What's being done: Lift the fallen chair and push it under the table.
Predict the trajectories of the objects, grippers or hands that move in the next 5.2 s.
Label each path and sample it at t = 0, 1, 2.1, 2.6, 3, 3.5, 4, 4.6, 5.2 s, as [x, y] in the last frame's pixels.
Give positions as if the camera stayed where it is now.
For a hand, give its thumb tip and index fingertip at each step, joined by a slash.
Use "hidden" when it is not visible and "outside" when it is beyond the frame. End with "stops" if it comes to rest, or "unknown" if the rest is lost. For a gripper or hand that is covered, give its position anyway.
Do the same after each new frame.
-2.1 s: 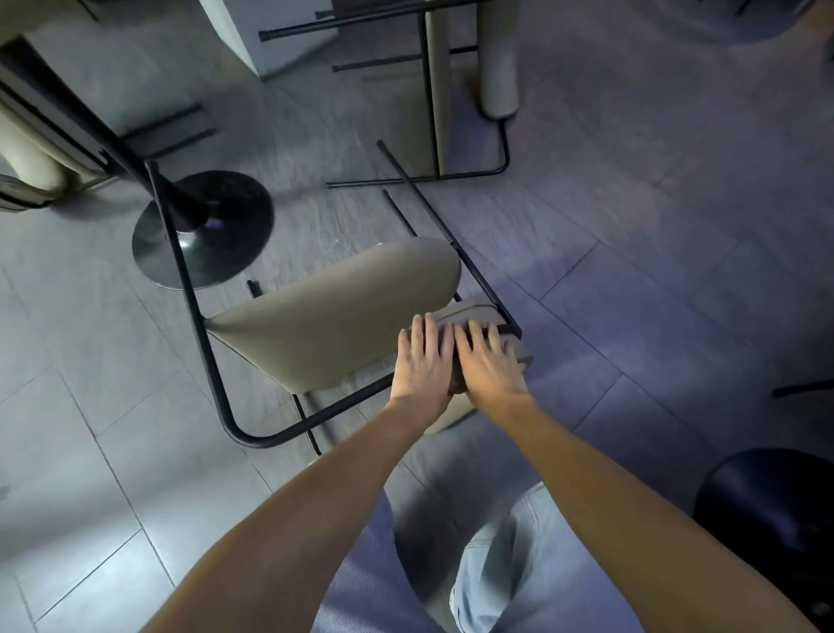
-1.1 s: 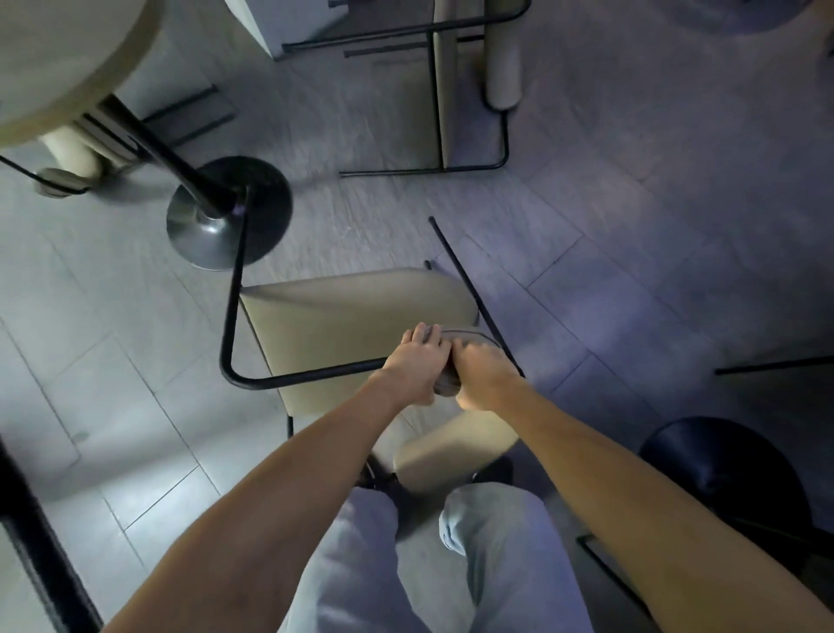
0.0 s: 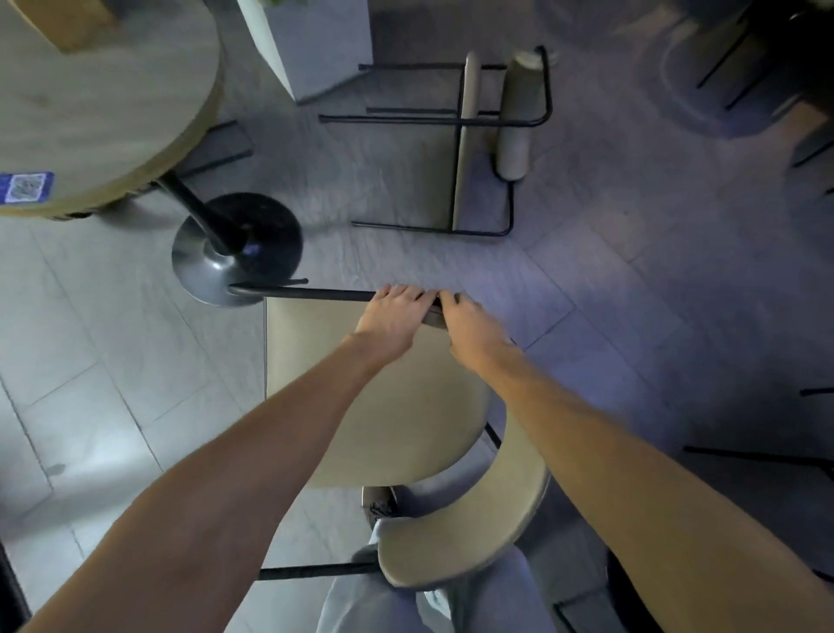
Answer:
beige armchair with black metal frame: [391, 418] [395, 303] [377, 306] [404, 302] [408, 297] [402, 303] [339, 356] [225, 391] [109, 399]
left hand: [409, 322]/[431, 287] [412, 200]/[398, 173] [468, 243]/[439, 240] [507, 313]/[476, 325] [490, 318]/[475, 325] [484, 338]/[464, 336] [410, 422]/[385, 416] [250, 491]/[231, 473] [96, 526]/[88, 496]
right hand: [459, 334]/[448, 299] [417, 202]/[410, 183] [477, 233]/[439, 221] [513, 273]/[482, 273] [486, 253]/[474, 265] [483, 269]/[475, 277] [436, 349]/[424, 361] [314, 421]/[297, 428] [180, 464]/[169, 464]

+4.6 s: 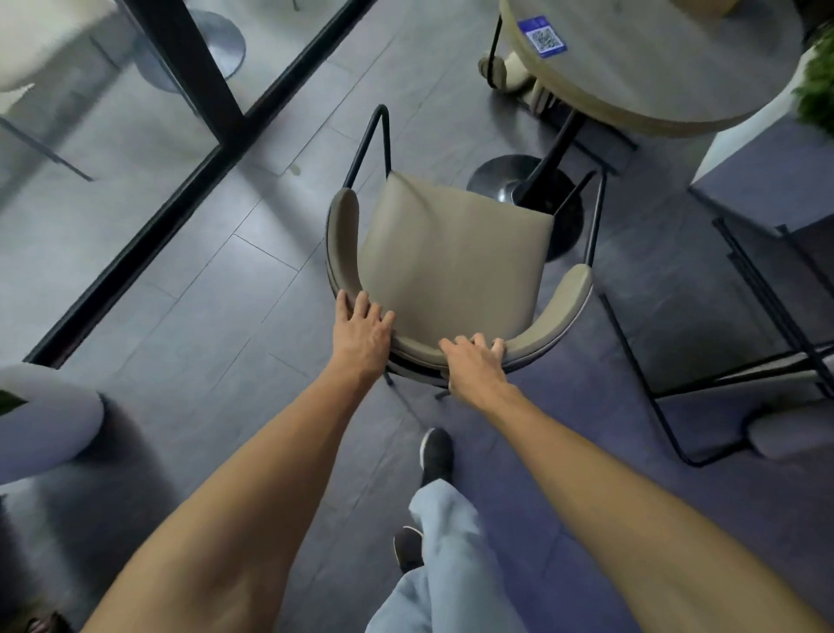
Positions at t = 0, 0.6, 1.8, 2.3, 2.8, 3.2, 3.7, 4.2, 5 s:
beige armchair with black metal frame: [450, 271] [399, 179] [379, 117] [374, 109] [362, 96] [372, 99] [404, 114] [410, 110] [414, 107]
left hand: [383, 336]/[389, 312] [311, 229]/[329, 211] [285, 139]/[307, 139] [284, 140]/[307, 146] [271, 117]/[292, 132] [279, 113]/[304, 132] [315, 133]/[337, 137] [328, 141]/[345, 139] [333, 140]/[347, 132]
right hand: [461, 364]/[446, 350] [377, 266]/[372, 258] [330, 193]/[335, 184] [320, 178]/[325, 174] [297, 154]/[302, 156] [305, 142]/[311, 147] [329, 162]/[335, 156] [341, 168]/[346, 160] [343, 170]/[349, 157]

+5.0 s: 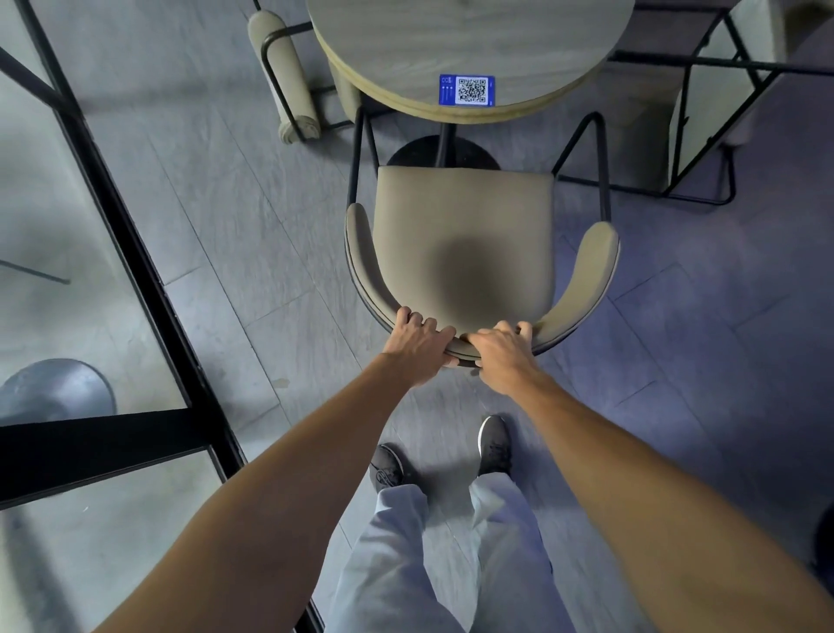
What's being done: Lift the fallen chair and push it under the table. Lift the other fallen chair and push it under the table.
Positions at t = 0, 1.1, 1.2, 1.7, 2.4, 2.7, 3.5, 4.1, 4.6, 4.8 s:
beige armchair with black metal frame: [465, 256] [455, 257] [455, 255] [452, 255] [508, 174] stops
left hand: [455, 356]/[440, 335] [449, 350]/[436, 333] [446, 353]/[433, 336] [476, 346]/[459, 334] outside outside outside outside outside outside
right hand: [485, 361]/[471, 348] [478, 357]/[465, 348] [477, 358]/[462, 349] [466, 355]/[469, 343] outside outside outside outside outside outside

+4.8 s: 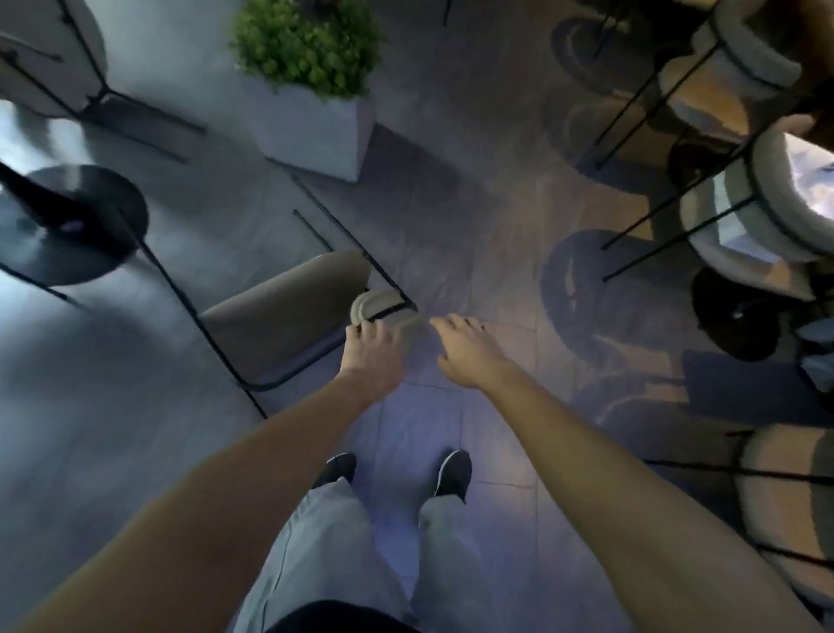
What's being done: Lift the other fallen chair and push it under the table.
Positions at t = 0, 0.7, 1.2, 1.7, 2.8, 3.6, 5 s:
beige armchair with black metal frame: [293, 320] [293, 320] [288, 312] [290, 319] [306, 376] [274, 322] [250, 274]
left hand: [395, 359]/[391, 326] [388, 342]/[377, 315] [388, 314]/[379, 299] [381, 317]/[375, 302] [355, 315]/[355, 296] [284, 208]/[259, 160] [234, 126]/[212, 99]
right hand: [444, 353]/[436, 317] [403, 345]/[392, 310] [394, 314]/[387, 294] [398, 330]/[388, 312] [382, 311]/[371, 289] [298, 193]/[277, 156] [279, 136]/[243, 105]

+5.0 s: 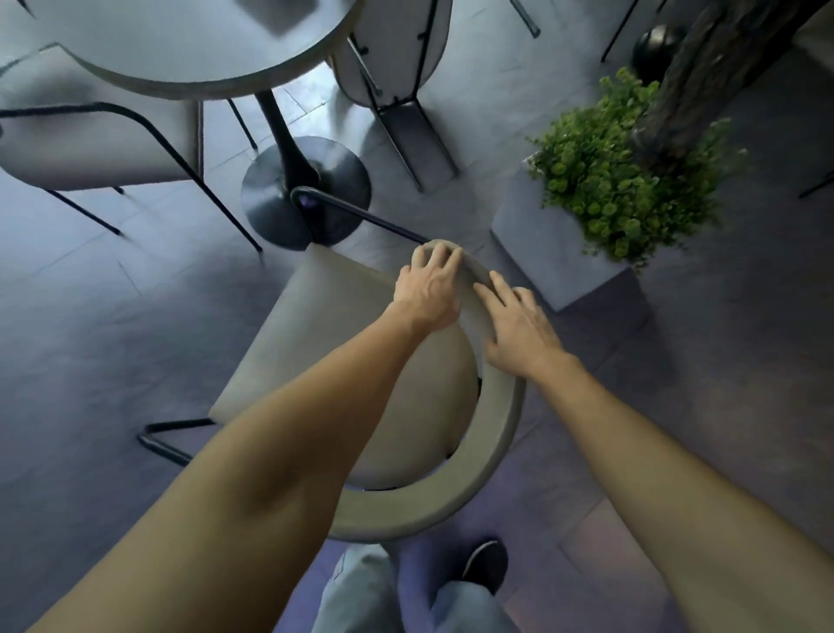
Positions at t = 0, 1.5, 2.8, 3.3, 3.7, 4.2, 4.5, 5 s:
beige armchair with black metal frame: [371, 392] [415, 432] [457, 368] [449, 330] [423, 289] [389, 239] [370, 218] [353, 206]
left hand: [454, 298]/[456, 253] [512, 477]/[465, 472] [488, 470]/[490, 427] [470, 437]/[476, 398] [454, 383]/[458, 349] [412, 330]/[419, 296] [393, 311]/[405, 277] [383, 290]/[394, 263]
right hand: [491, 340]/[482, 282] [550, 433]/[505, 414] [542, 439]/[531, 419] [529, 412]/[513, 392] [506, 360]/[488, 337] [470, 312]/[455, 295] [451, 289]/[429, 274] [436, 276]/[411, 258]

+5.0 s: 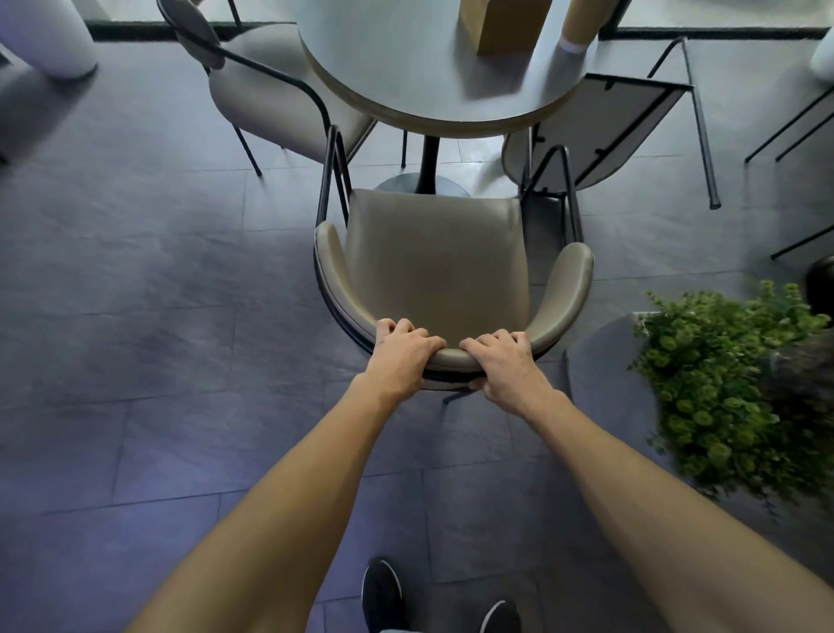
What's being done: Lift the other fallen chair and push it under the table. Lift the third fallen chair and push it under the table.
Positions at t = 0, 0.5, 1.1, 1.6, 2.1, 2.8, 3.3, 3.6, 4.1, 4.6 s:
left hand: [419, 363]/[445, 344] [426, 357]/[443, 339] [454, 350]/[465, 334] [458, 355]/[468, 335] [457, 353]/[475, 336] [454, 362]/[474, 348] [452, 364]/[475, 347] [453, 365]/[469, 342] [451, 358]/[440, 320] [24, 273]/[10, 204]
right hand: [478, 379]/[465, 347] [487, 370]/[476, 344] [507, 361]/[496, 338] [514, 363]/[497, 342] [506, 357]/[497, 341] [511, 357]/[496, 349] [514, 363]/[498, 351] [499, 368]/[500, 351] [470, 353]/[470, 306] [194, 286]/[201, 209]

